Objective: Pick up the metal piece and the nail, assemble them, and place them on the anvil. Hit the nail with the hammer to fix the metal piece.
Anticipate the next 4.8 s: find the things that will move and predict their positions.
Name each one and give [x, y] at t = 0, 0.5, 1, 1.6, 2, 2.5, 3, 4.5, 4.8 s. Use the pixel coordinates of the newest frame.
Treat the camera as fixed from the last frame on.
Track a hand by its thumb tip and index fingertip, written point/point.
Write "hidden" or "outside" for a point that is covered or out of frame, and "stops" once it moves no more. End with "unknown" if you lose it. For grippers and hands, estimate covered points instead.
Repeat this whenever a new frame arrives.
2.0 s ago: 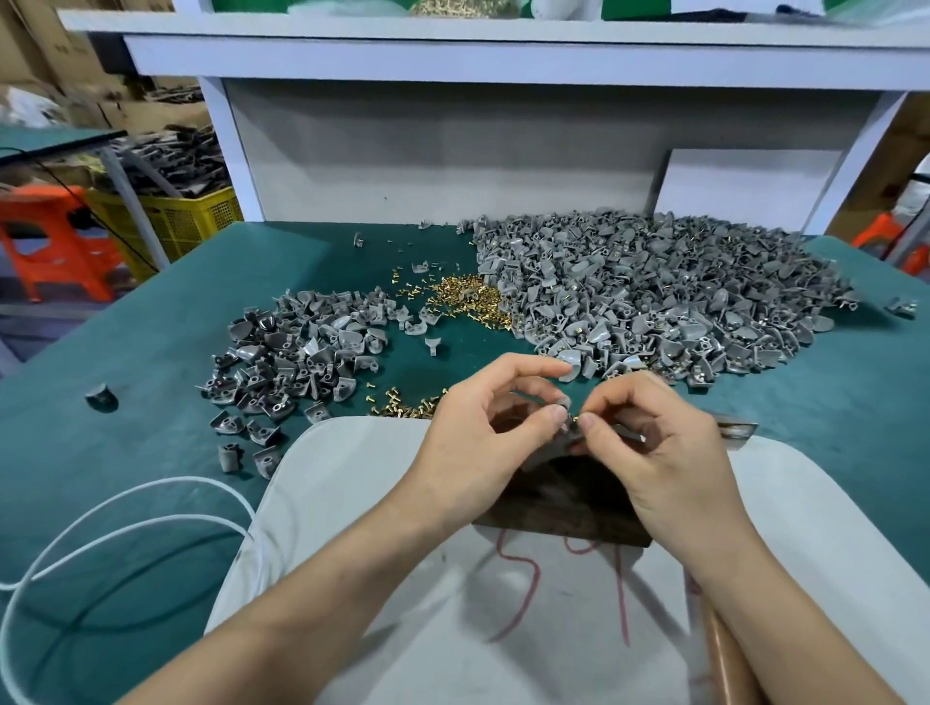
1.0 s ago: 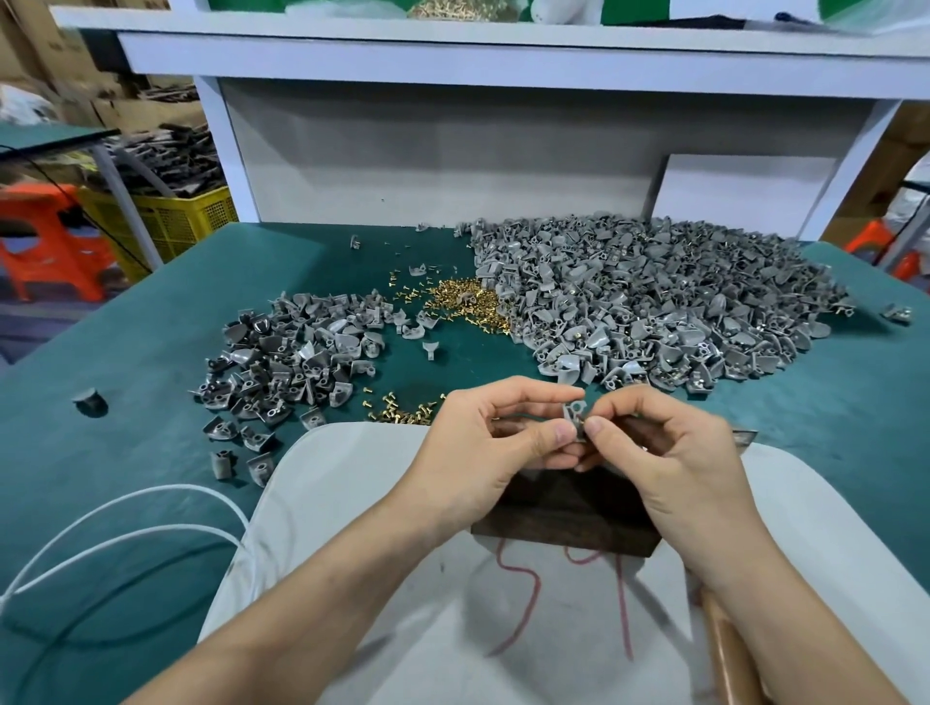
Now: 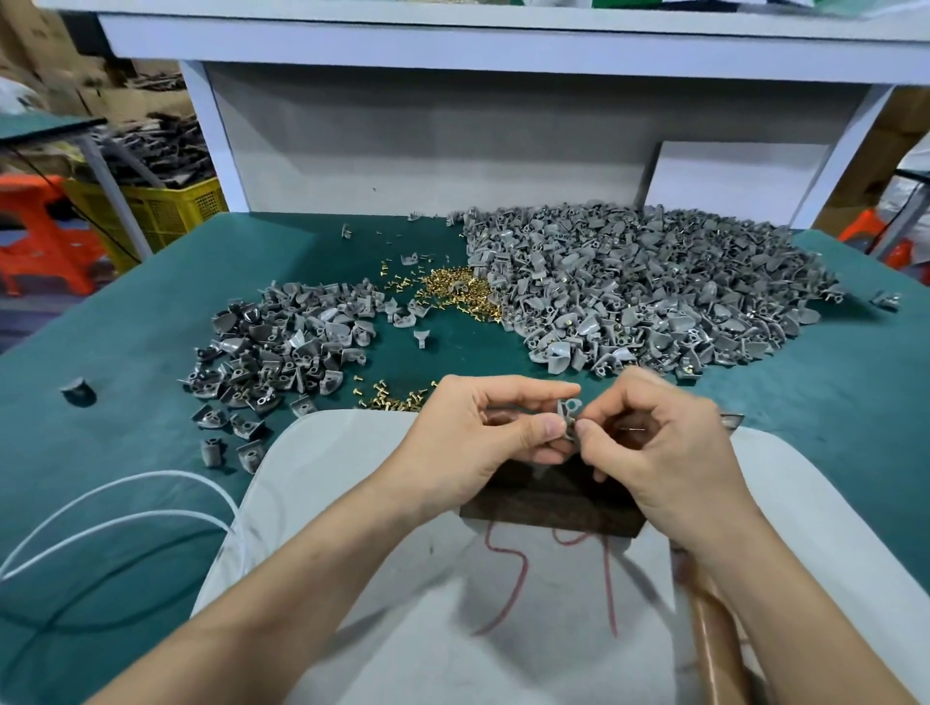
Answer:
hammer with wooden handle: [709, 618] [709, 618] [709, 618] [709, 618] [709, 618] [709, 618] [709, 618] [777, 641] [770, 615]
small grey metal piece: [570, 414] [570, 422] [561, 393] [564, 405] [569, 411] [569, 418] [566, 420] [554, 453] [555, 454]
small brass nail: [575, 423] [575, 431] [569, 400] [573, 416] [577, 422] [576, 428] [574, 431] [555, 446] [554, 449]
left hand: [563, 427]/[584, 387] [566, 436]/[586, 389] [553, 407]/[571, 368] [561, 429]/[579, 384] [565, 435]/[581, 372] [562, 440]/[580, 378] [561, 444]/[579, 394] [535, 446]/[543, 441] [535, 445]/[541, 444]
right hand: [574, 424]/[585, 433] [570, 438]/[584, 444] [571, 412]/[566, 411] [568, 417]/[576, 425] [565, 424]/[581, 435] [568, 430]/[583, 442] [569, 432]/[573, 435] [612, 382]/[611, 408] [583, 401]/[619, 449]

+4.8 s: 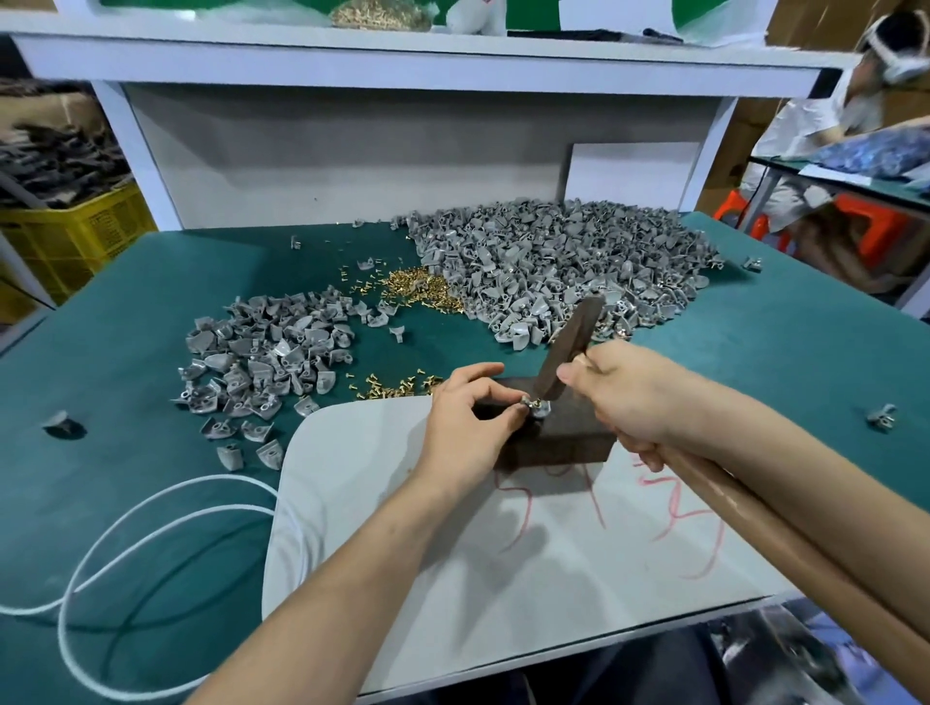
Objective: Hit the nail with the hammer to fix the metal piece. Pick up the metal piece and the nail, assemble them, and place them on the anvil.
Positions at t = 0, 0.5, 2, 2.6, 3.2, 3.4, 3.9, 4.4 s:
hammer with wooden handle: [705, 480] [686, 482] [711, 449] [697, 487] [689, 490] [662, 484] [654, 509] [654, 509]
small grey metal piece: [539, 408] [539, 409] [544, 411] [544, 414] [539, 395] [534, 381] [536, 373] [536, 372]
small brass nail: [538, 404] hidden [543, 407] [540, 399] [537, 391] [533, 380] stops
left hand: [521, 405]/[528, 401] [525, 404]/[532, 396] [525, 408]/[531, 405] [530, 406]/[531, 405] [524, 388]/[529, 391] [522, 380]/[526, 379] [526, 384]/[533, 354] [534, 376]/[527, 349]
right hand: [558, 361]/[590, 392] [556, 354]/[584, 392] [565, 344]/[591, 376] [557, 356]/[579, 389] [626, 378]/[644, 396] [593, 356]/[592, 359] [534, 389]/[532, 363] [541, 388]/[531, 344]

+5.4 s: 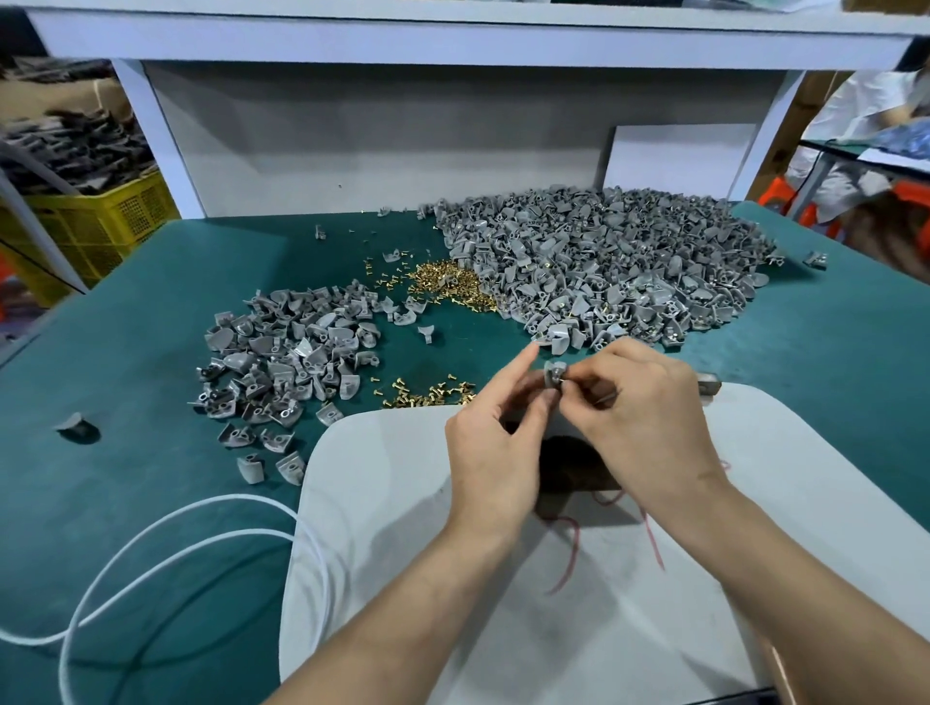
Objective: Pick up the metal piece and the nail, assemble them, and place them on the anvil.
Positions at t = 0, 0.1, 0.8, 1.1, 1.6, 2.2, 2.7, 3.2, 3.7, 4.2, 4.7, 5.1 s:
small grey metal piece: [555, 374] [550, 374] [535, 375] [535, 377] [534, 379] [532, 380] [529, 378] [528, 363] [537, 369] [552, 370] [539, 378] [538, 380]
small brass nail: [561, 378] [556, 378] hidden hidden hidden hidden hidden [522, 368] [537, 382] hidden hidden hidden
left hand: [548, 393]/[548, 342] [542, 393]/[551, 364] [528, 386]/[534, 370] [526, 390]/[534, 375] [524, 389]/[530, 379] [525, 393]/[532, 386] [521, 387]/[530, 378] [521, 371]/[538, 340] [528, 382]/[554, 353] [531, 384]/[536, 360] [524, 390]/[533, 379] [529, 393]/[536, 384]
right hand: [569, 389]/[565, 383] [564, 386]/[559, 384] [542, 378]/[540, 376] [540, 384]/[543, 387] [539, 388]/[543, 398] [539, 386]/[544, 401] [539, 393]/[535, 392] [552, 389]/[543, 363] [542, 389]/[544, 380] [553, 385]/[552, 380] [548, 388]/[545, 395] [546, 388]/[545, 396]

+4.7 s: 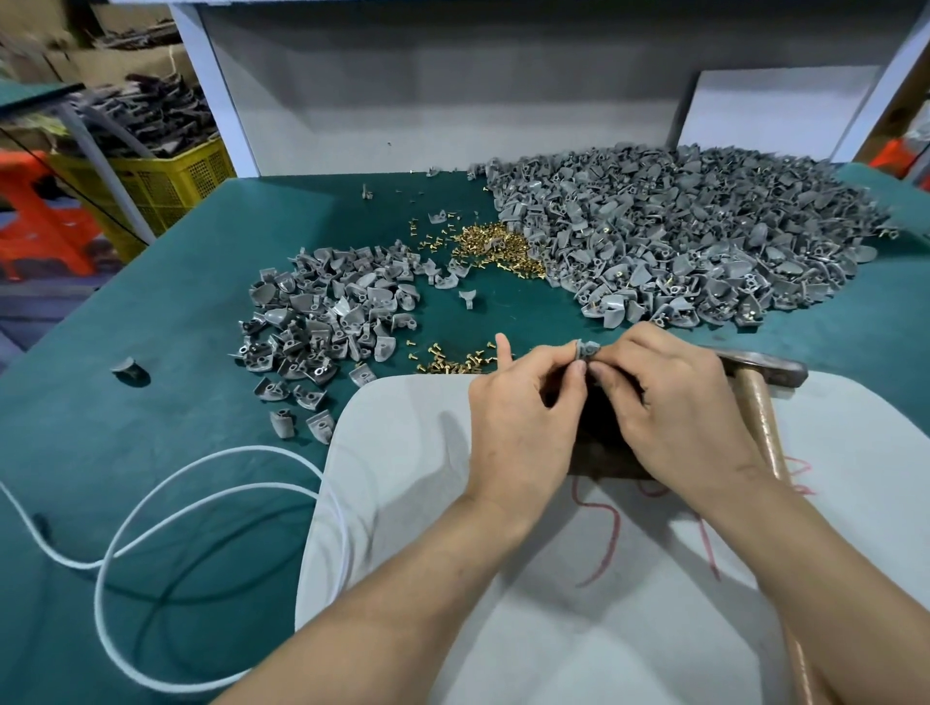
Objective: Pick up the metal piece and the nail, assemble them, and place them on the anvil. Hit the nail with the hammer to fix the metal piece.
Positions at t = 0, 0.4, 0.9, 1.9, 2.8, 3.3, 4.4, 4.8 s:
hammer with wooden handle: [767, 443] [767, 443] [767, 443] outside outside [911, 569] [908, 559] [851, 561]
small grey metal piece: [587, 350] [585, 353] [581, 352] [613, 394] [617, 399] [618, 398] [640, 369] [641, 364]
small brass nail: hidden hidden hidden [612, 386] [618, 391] [616, 393] [637, 376] [638, 374]
left hand: [569, 363]/[579, 352] [574, 366]/[584, 357] [571, 364]/[580, 356] [595, 395]/[605, 388] [593, 389]/[604, 383] [596, 390]/[608, 379] [599, 379]/[614, 374] [606, 377]/[620, 369]
right hand: [597, 362]/[592, 370] [594, 362]/[593, 371] [589, 360]/[588, 365] [763, 321]/[752, 385] [686, 286]/[721, 352] [665, 343]/[710, 403] [710, 342]/[760, 388] [664, 366]/[661, 360]

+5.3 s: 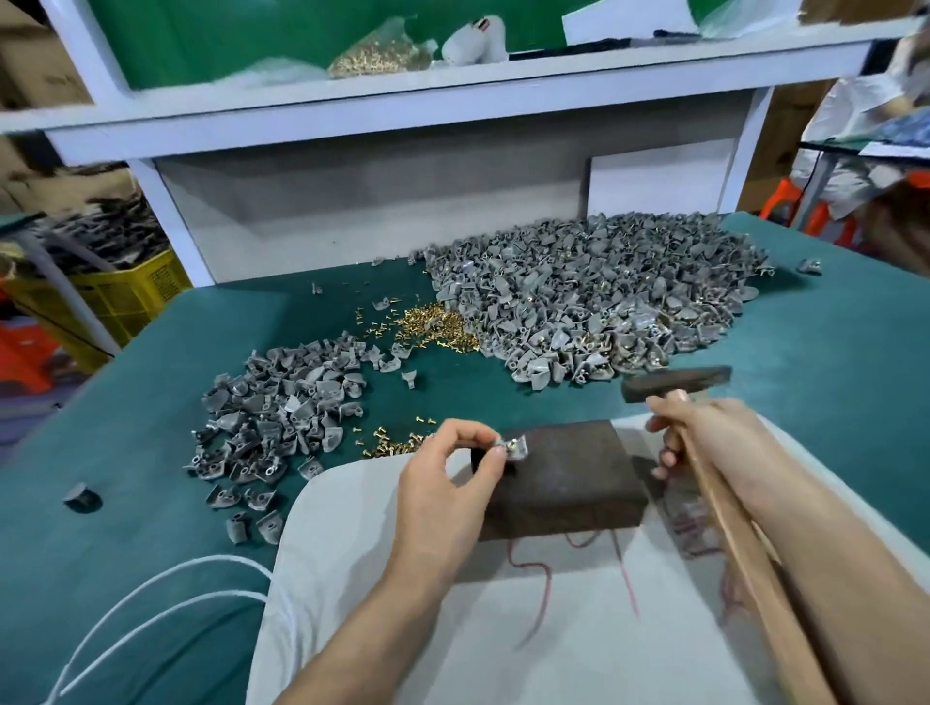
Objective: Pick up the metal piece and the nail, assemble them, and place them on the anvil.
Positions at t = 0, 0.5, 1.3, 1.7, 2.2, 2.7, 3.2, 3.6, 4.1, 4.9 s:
hammer with wooden handle: [722, 509] [745, 567] [717, 589] stops
small grey metal piece: [410, 378] [410, 378] hidden hidden hidden [544, 413] [547, 418] stops
small brass nail: hidden hidden hidden [452, 383] [552, 422] [554, 426] stops
left hand: [500, 450]/[501, 447] [431, 342]/[436, 320] [434, 418]/[436, 420] [442, 386]/[449, 389] [542, 426]/[550, 424] [545, 424]/[538, 413] [557, 428]/[551, 413] [556, 442]/[558, 393] [550, 440]/[552, 409] [551, 443]/[555, 414]
right hand: [642, 402]/[648, 429] [637, 408]/[659, 410] [632, 402]/[655, 405] [629, 395]/[656, 385] [556, 423]/[554, 416] [562, 425]/[564, 424] [559, 427]/[562, 424] [561, 424]/[566, 426] [556, 427]/[561, 429] [555, 429]/[565, 433]

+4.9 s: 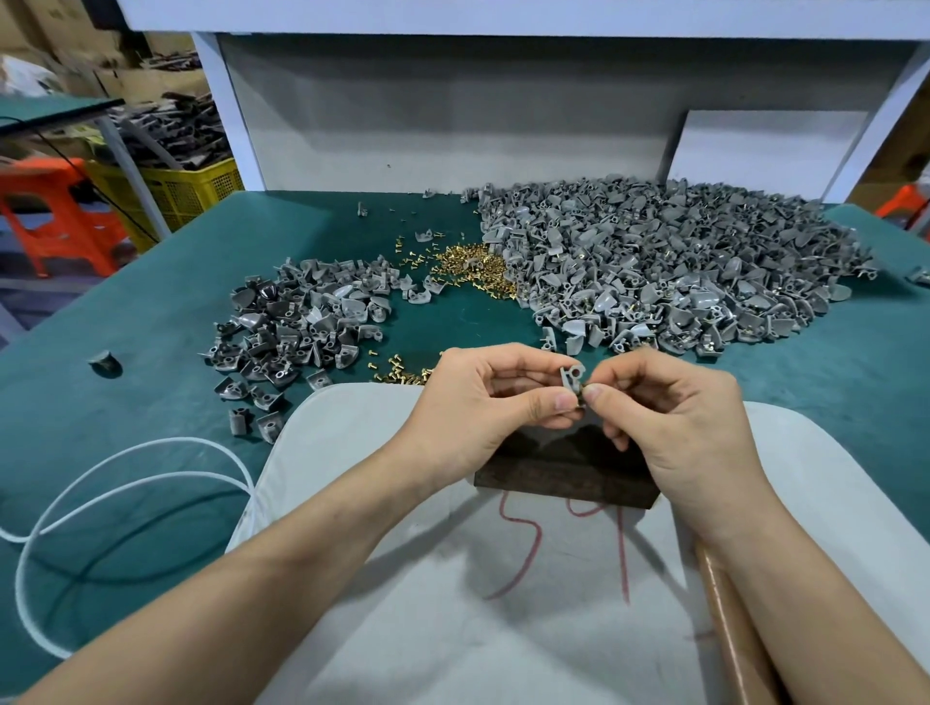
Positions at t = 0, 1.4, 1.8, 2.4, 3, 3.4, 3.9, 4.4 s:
right hand: [576, 389]/[586, 394] [581, 388]/[584, 393] [606, 381]/[586, 393] [578, 398]/[581, 401] stops

